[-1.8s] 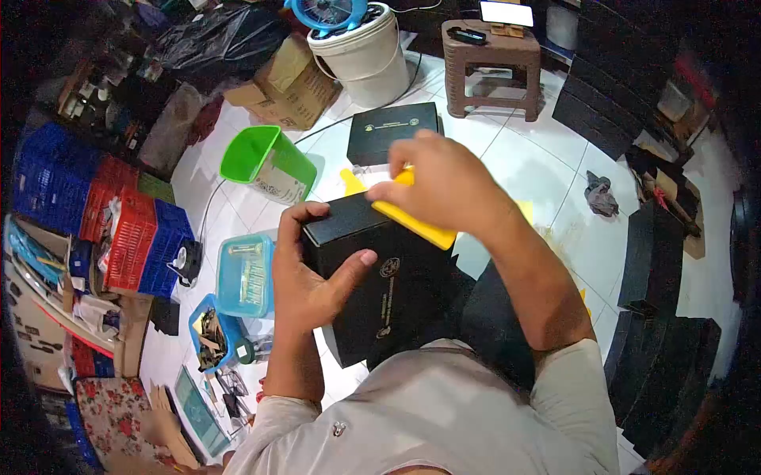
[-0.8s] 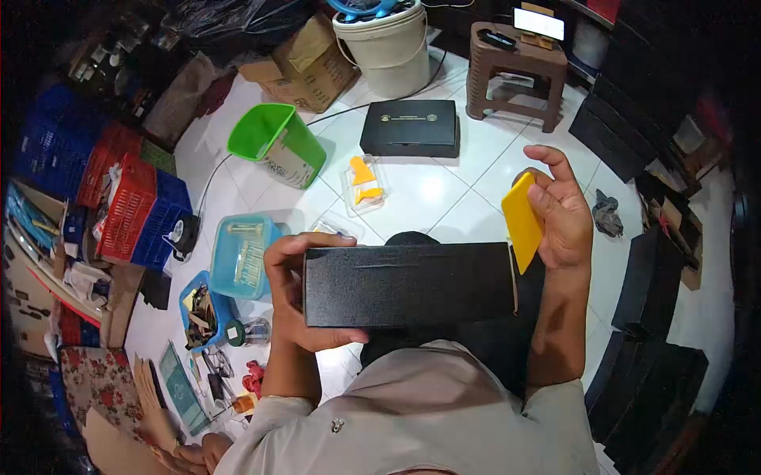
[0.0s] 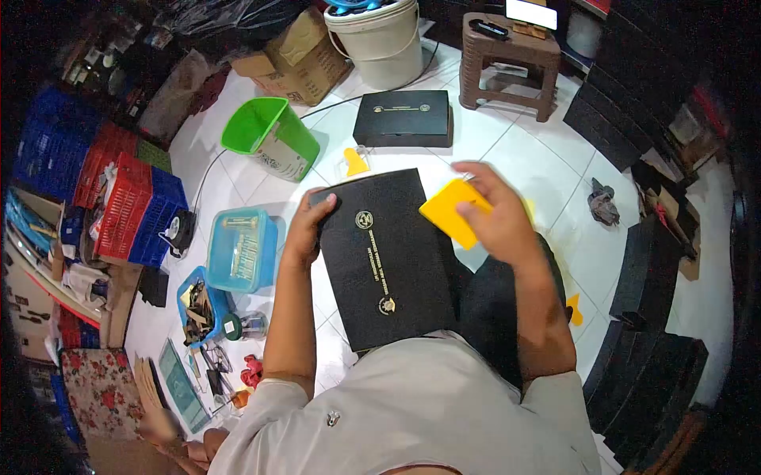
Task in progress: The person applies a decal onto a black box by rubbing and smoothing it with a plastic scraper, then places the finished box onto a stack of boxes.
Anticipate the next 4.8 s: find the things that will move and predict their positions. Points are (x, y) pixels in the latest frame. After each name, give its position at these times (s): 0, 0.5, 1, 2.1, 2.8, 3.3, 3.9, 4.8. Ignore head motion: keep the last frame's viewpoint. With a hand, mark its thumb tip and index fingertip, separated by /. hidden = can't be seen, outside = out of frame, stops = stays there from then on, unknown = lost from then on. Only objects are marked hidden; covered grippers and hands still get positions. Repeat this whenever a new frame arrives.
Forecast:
black box with gold print: (383, 259) (392, 266) stops
yellow plastic scraper: (454, 211) (425, 231) (433, 221) (423, 224) (427, 226) (424, 225) (444, 223) (447, 229)
left hand: (333, 199)/(331, 192) (342, 202)/(345, 199) (340, 208)/(343, 209) stops
right hand: (462, 207)/(456, 168) (427, 228)/(433, 202) (429, 223)/(437, 199) (423, 227)/(429, 202) (424, 224)/(430, 200) (423, 227)/(430, 202) (442, 222)/(450, 198) (446, 229)/(453, 207)

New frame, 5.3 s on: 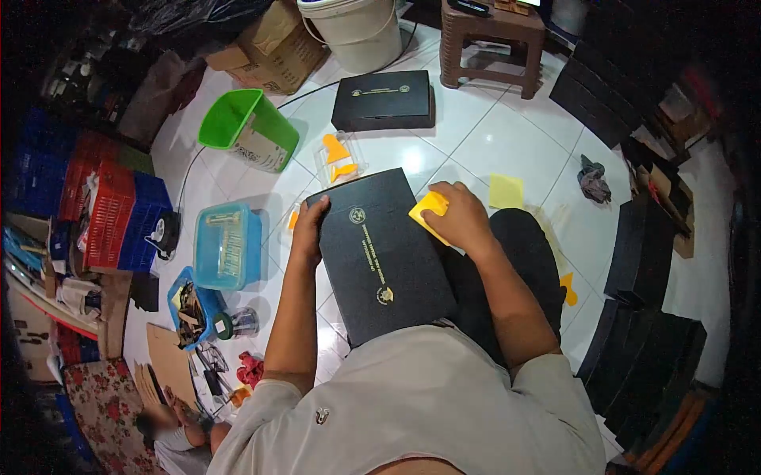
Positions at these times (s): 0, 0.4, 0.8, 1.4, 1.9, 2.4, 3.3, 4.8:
yellow plastic scraper: (429, 215) (430, 215) (444, 200) (375, 197) (376, 200) (373, 198) (353, 206) (347, 207)
left hand: (325, 198)/(326, 196) (323, 198)/(325, 196) (324, 197)/(327, 196) (332, 193)/(335, 192) (331, 194)/(334, 194) (334, 194)/(337, 193) (331, 194)/(337, 195) (316, 188)/(341, 189)
right hand: (428, 213)/(434, 188) (425, 213)/(432, 189) (442, 202)/(448, 177) (374, 203)/(384, 177) (374, 205)/(384, 180) (373, 205)/(383, 179) (351, 210)/(360, 183) (342, 212)/(352, 183)

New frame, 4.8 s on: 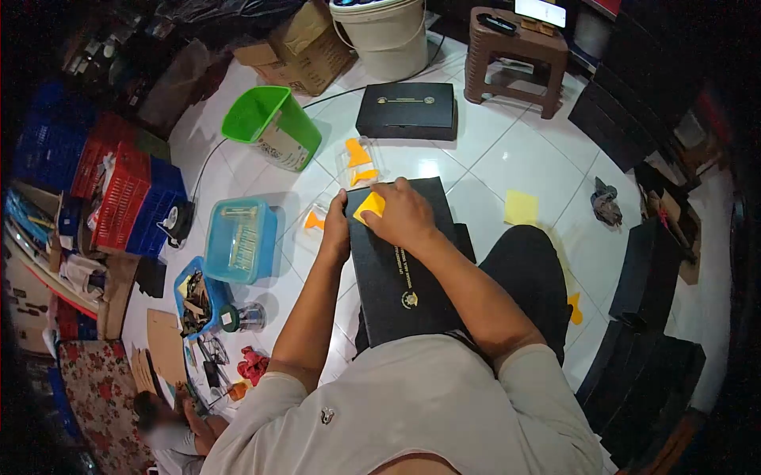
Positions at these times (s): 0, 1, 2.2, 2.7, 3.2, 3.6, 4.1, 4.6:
black box with gold print: (407, 261) (406, 262) (395, 251) stops
yellow plastic scraper: (370, 210) (370, 215) (471, 208) (469, 205) (475, 186) (449, 208) (437, 209) (430, 210)
left hand: (339, 190)/(363, 193) (338, 191)/(360, 194) (357, 261)/(357, 246) (355, 270)/(346, 234) (354, 269)/(346, 234) (354, 261)/(353, 242) stops
right hand: (365, 215)/(376, 188) (367, 222)/(376, 194) (475, 219)/(476, 194) (461, 221)/(478, 190) (491, 187)/(464, 152) (459, 205)/(452, 185) (435, 211)/(445, 187) (429, 211)/(438, 188)

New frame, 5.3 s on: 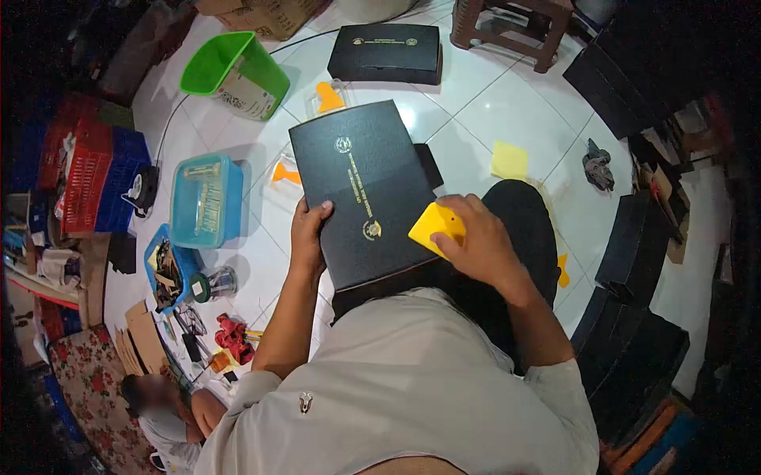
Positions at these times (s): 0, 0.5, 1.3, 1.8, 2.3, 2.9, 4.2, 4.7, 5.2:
yellow plastic scraper: (436, 229) (403, 253) (390, 257) (389, 259) (421, 247) (431, 227) (417, 248) stops
left hand: (327, 205)/(329, 190) (333, 207)/(332, 193) (336, 204)/(333, 188) (336, 205)/(332, 188) (335, 207)/(329, 190) (359, 243)/(348, 224) stops
right hand: (440, 237)/(444, 203) (407, 261)/(399, 233) (392, 263)/(386, 235) (392, 267)/(385, 237) (422, 250)/(419, 221) (425, 231)/(434, 204) (408, 258)/(414, 230) stops

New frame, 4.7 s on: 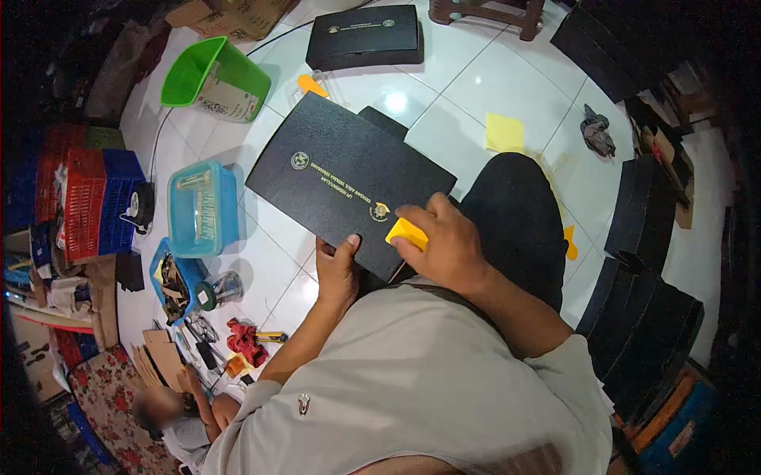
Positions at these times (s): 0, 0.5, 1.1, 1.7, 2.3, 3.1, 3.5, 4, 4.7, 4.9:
black box with gold print: (351, 185) (351, 186) (350, 185) (351, 185) (354, 183) (353, 183) (352, 186) (357, 186) (323, 185) (339, 183)
yellow plastic scraper: (407, 235) (407, 237) (411, 230) (425, 217) (474, 183) (466, 178) (480, 185) (465, 125) (446, 127) (451, 120)
left hand: (356, 238)/(339, 218) (355, 238)/(339, 217) (355, 237)/(335, 216) (354, 238)/(335, 216) (336, 232)/(333, 212) (335, 239)/(328, 214) (338, 235)/(338, 215) (334, 238)/(324, 209) (252, 201)/(277, 168) (267, 191)/(296, 151)
right hand: (403, 240)/(408, 210) (404, 242)/(407, 212) (404, 245)/(408, 214) (414, 228)/(421, 200) (464, 173)/(478, 154) (460, 181)/(474, 153) (429, 207)/(430, 185) (488, 162)/(491, 149) (459, 137)/(456, 111) (453, 143)/(452, 119)

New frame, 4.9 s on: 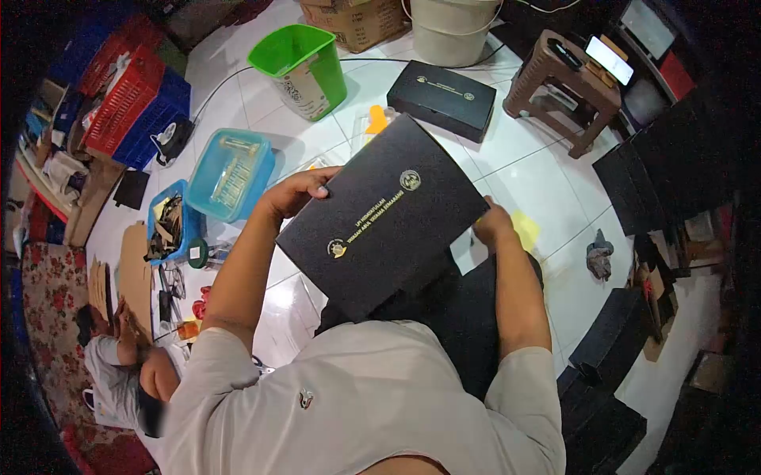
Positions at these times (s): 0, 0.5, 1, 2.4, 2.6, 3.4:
black box with gold print: (382, 216) (405, 235) (404, 233) (635, 219) (657, 213) (561, 221)
yellow plastic scraper: (484, 204) (506, 194) hidden (486, 236) stops
left hand: (323, 193)/(356, 171) (369, 198)/(397, 183) (369, 197)/(397, 181) (222, 454)/(320, 464) (91, 376)/outside (351, 210)/(340, 206)
right hand: (476, 223)/(484, 203) (502, 196)/(509, 191) (501, 194)/(497, 182) (652, 301)/(647, 287) (674, 301)/(669, 287) (599, 271)/(590, 267)

